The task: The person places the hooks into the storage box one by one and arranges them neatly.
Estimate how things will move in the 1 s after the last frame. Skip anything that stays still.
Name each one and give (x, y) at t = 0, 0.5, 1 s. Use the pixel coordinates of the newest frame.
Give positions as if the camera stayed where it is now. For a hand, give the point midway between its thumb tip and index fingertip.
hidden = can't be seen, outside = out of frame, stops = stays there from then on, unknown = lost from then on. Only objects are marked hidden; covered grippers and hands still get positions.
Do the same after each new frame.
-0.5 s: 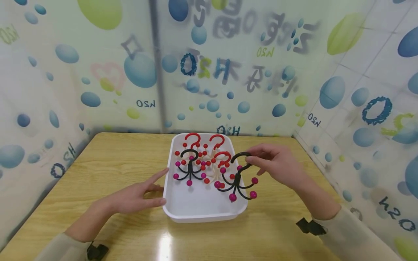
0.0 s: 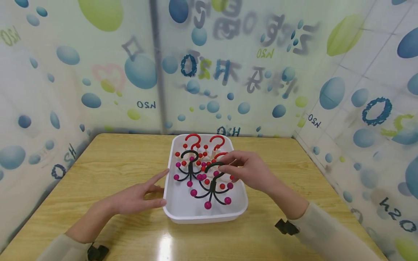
right hand: (216, 168) (211, 170) (208, 174)

